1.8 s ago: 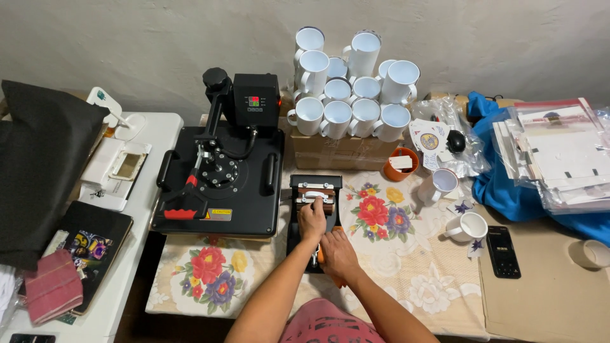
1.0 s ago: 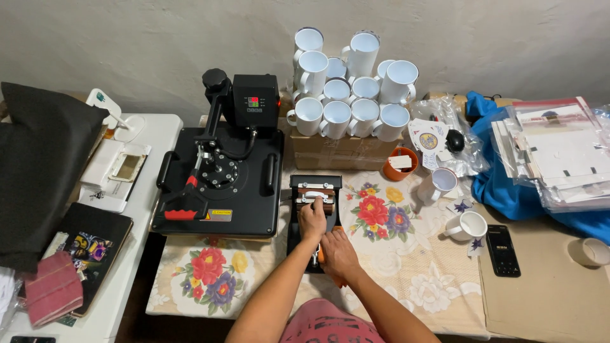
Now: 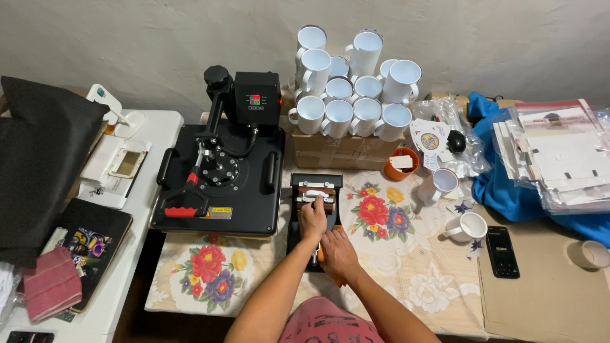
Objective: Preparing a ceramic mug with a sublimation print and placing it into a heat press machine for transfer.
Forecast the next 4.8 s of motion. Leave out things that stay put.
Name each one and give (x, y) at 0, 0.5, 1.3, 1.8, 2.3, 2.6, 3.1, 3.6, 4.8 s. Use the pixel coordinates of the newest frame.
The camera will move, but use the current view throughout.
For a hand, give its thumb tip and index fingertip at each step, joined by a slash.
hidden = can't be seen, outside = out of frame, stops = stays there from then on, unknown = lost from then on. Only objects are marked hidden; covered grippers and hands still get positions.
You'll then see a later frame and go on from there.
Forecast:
right hand: (323, 263)/(322, 241) (324, 263)/(322, 241) (324, 258)/(324, 245) (327, 254)/(321, 243) (337, 264)/(322, 236) (327, 258)/(319, 232) (336, 262)/(334, 241) (327, 266)/(340, 235) (338, 274)/(341, 239)

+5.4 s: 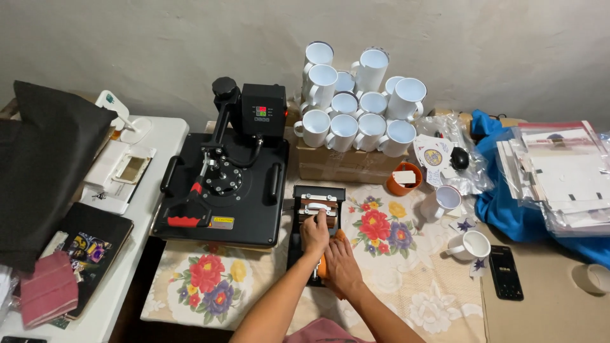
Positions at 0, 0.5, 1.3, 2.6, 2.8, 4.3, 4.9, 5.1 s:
right hand: (323, 279)/(324, 242) (335, 274)/(331, 256) stops

